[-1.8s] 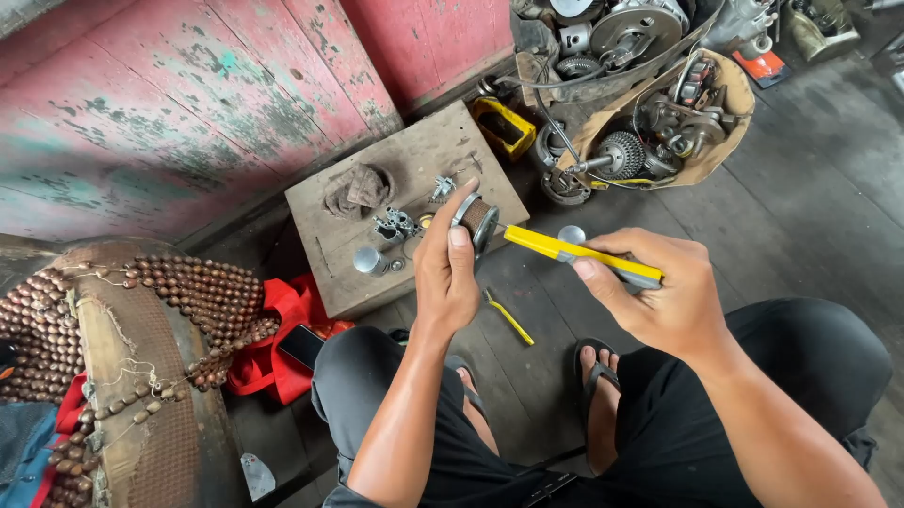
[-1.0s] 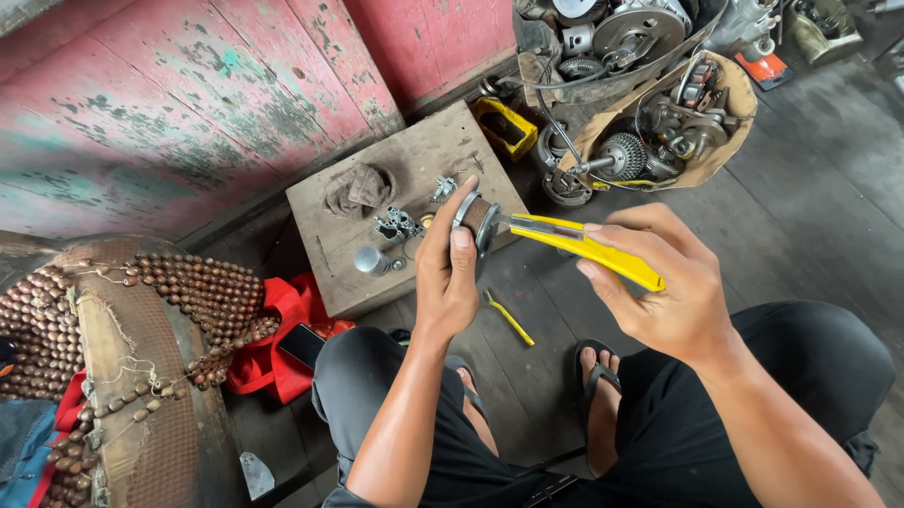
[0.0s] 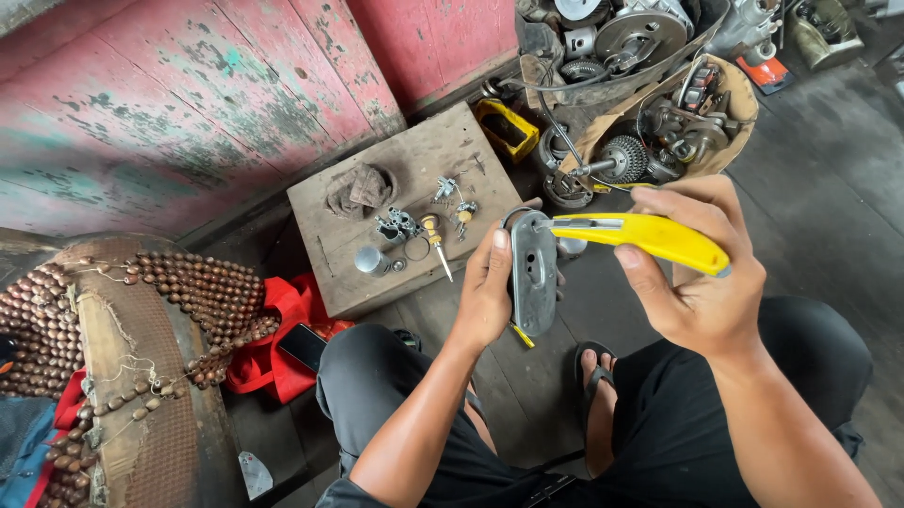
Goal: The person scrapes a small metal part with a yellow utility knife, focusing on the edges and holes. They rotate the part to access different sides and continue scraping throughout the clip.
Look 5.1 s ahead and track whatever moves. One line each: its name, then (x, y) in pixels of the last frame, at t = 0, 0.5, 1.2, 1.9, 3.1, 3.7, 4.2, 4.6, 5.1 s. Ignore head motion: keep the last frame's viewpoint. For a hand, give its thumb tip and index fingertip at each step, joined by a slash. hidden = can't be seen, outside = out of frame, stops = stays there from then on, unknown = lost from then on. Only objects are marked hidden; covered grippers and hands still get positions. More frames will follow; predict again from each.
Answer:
yellow and gray utility knife: (638, 234) (624, 211) (612, 193) (607, 200) (618, 209) (615, 217) (642, 222) (623, 215) (636, 216)
left hand: (502, 232)/(536, 206) (499, 221)/(539, 202) (509, 216)/(552, 208) (508, 214)/(556, 214) (515, 216)/(553, 207) (512, 217)/(556, 212) (527, 224)/(562, 231) (512, 217)/(555, 211) (517, 223)/(559, 218)
right hand: (625, 242)/(645, 200) (607, 221)/(628, 184) (587, 208)/(624, 172) (580, 209)/(623, 184) (587, 231)/(599, 190) (595, 238)/(585, 194) (588, 238)/(615, 199) (585, 231)/(581, 183) (575, 242)/(583, 214)

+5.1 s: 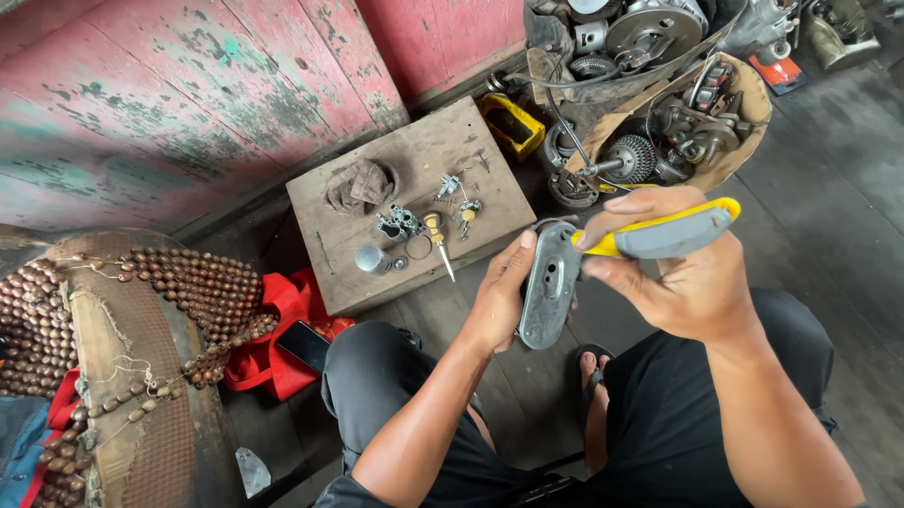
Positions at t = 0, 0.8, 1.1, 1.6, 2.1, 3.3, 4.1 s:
yellow and gray utility knife: (657, 234) (687, 268) (680, 278) (670, 260) (546, 256) (568, 299) (603, 271)
oval gray metal part with holes: (549, 284) (563, 299) (562, 309) (554, 323) (485, 373) (510, 346) (554, 352)
left hand: (528, 233)/(570, 227) (547, 246)/(590, 251) (543, 254)/(591, 257) (522, 266)/(579, 262) (427, 328)/(494, 301) (467, 299)/(524, 296) (515, 304)/(572, 307)
right hand: (591, 259)/(600, 230) (640, 280)/(642, 229) (624, 299)/(639, 243) (598, 293)/(618, 237) (504, 296)/(501, 262) (525, 322)/(536, 289) (582, 295)/(581, 244)

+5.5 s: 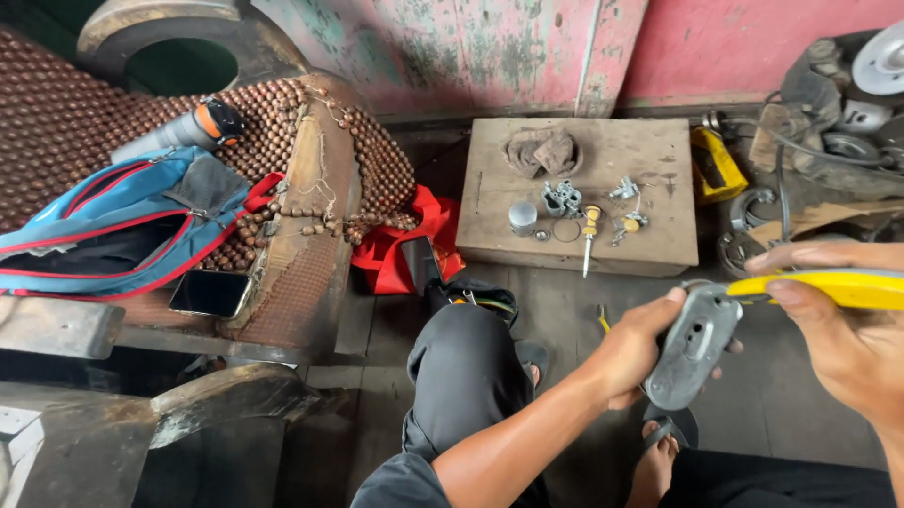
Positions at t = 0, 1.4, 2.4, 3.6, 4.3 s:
yellow and gray utility knife: (819, 288) (835, 308) (829, 292) (883, 327) (895, 313)
left hand: (680, 287)/(728, 311) (669, 289)/(722, 303) (675, 287)/(723, 294) (701, 296)/(748, 316) (706, 291)/(760, 316)
right hand: (780, 280)/(810, 256) (792, 315)/(758, 302) (785, 298)/(823, 261) (798, 335)/(864, 311) (856, 327)/(857, 254)

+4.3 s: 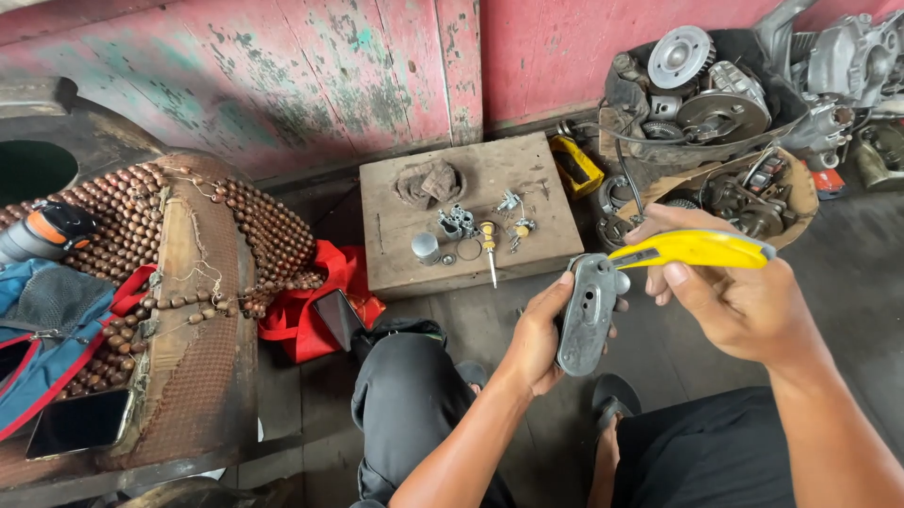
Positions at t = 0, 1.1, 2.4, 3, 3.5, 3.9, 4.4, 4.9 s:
yellow and gray utility knife: (689, 250) (694, 262) (725, 265) (728, 258) (684, 249) (707, 261) (721, 261) (720, 244)
oval gray metal part with holes: (588, 313) (594, 316) (616, 314) (619, 323) (592, 311) (603, 312) (609, 315) (613, 311)
left hand: (570, 271)/(618, 280) (580, 274)/(619, 284) (602, 272)/(644, 279) (607, 281)/(634, 271) (575, 273)/(602, 260) (590, 282)/(623, 266) (599, 282)/(629, 264) (601, 279)/(628, 259)
right hand: (669, 269)/(653, 212) (645, 281)/(667, 255) (692, 289)/(713, 233) (674, 270)/(694, 239) (656, 270)/(677, 222) (656, 273)/(697, 230) (665, 278)/(697, 245) (693, 260)/(685, 229)

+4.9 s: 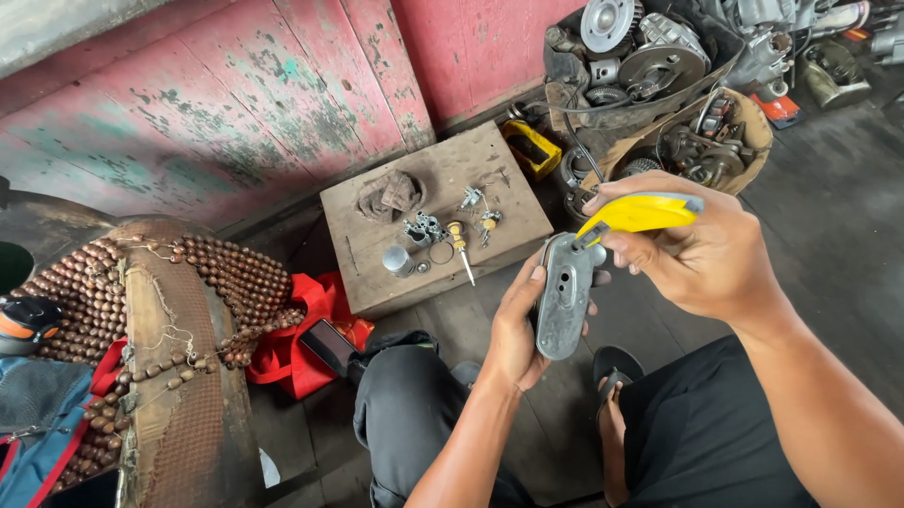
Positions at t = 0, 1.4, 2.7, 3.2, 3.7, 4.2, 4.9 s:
yellow and gray utility knife: (636, 214) (633, 235) (641, 235) (658, 259) (671, 242) (654, 229) (646, 231)
oval gray metal part with holes: (564, 295) (556, 287) (561, 292) (570, 303) (577, 309) (570, 299) (561, 298)
left hand: (542, 267)/(571, 240) (534, 259)/(565, 237) (540, 263)/(572, 240) (551, 275)/(579, 249) (558, 279)/(591, 249) (552, 271)/(586, 247) (544, 271)/(572, 245)
right hand: (613, 236)/(602, 205) (590, 277)/(616, 220) (600, 258)/(618, 205) (597, 277)/(636, 241) (636, 260)/(634, 209) (614, 257)/(652, 195) (593, 271)/(629, 223)

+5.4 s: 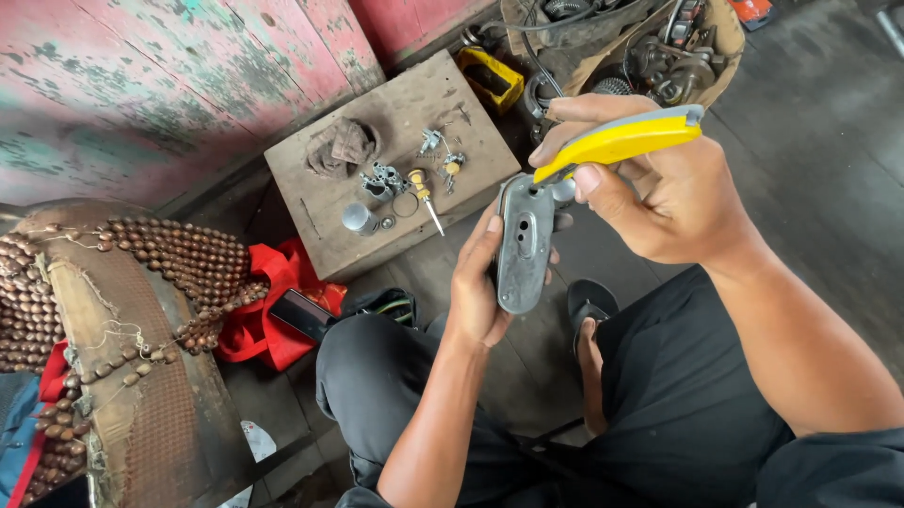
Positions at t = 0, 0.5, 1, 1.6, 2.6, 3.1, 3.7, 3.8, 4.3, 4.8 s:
yellow and gray utility knife: (616, 144) (615, 156) (629, 154) (587, 197) (601, 235) (588, 227) (590, 229) (590, 223) (590, 231) (559, 209)
oval gray metal part with holes: (524, 244) (526, 242) (515, 241) (518, 245) (486, 228) (487, 226) (485, 226) (480, 221) (465, 220) (425, 213)
left hand: (499, 219)/(535, 184) (500, 220)/(536, 185) (488, 218)/(528, 185) (497, 227)/(517, 189) (458, 217)/(481, 169) (461, 218)/(466, 170) (457, 216)/(467, 168) (460, 222)/(448, 171) (455, 230)/(429, 165) (428, 246)/(388, 165)
right hand: (580, 170)/(553, 127) (557, 197)/(607, 152) (579, 180)/(585, 113) (537, 204)/(539, 166) (557, 245)/(557, 213) (543, 247)/(557, 203) (550, 257)/(557, 205) (545, 258)/(565, 198) (549, 253)/(556, 211) (563, 214)/(560, 209)

